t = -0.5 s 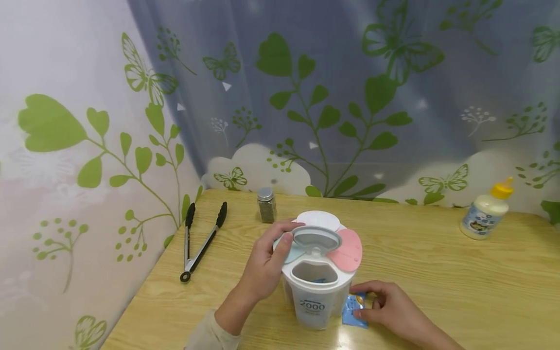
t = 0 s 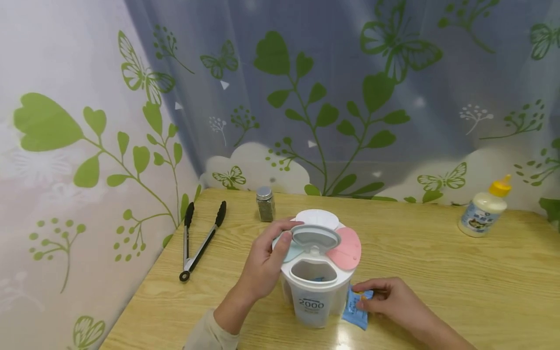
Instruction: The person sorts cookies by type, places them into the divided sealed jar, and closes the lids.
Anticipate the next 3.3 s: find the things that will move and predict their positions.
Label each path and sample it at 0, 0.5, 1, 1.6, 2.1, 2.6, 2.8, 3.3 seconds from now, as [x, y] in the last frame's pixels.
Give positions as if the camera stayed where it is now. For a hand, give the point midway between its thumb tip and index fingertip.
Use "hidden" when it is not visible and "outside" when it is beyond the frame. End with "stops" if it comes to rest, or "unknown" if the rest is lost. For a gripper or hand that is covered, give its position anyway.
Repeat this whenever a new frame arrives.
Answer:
blue cookie packet: [358, 306] [367, 296] [379, 290] [366, 273] [326, 252] [319, 273] [319, 273] hidden
gray flip lid of the divided jar: [315, 237] [315, 237] [315, 237] [314, 237] [311, 236] [314, 237] [314, 242] [314, 268]
left hand: [296, 228] [296, 228] [296, 228] [296, 228] [296, 227] [296, 228] [294, 228] [304, 238]
right hand: [352, 290] [362, 279] [378, 269] [370, 250] [334, 241] [335, 245] [338, 244] [331, 248]

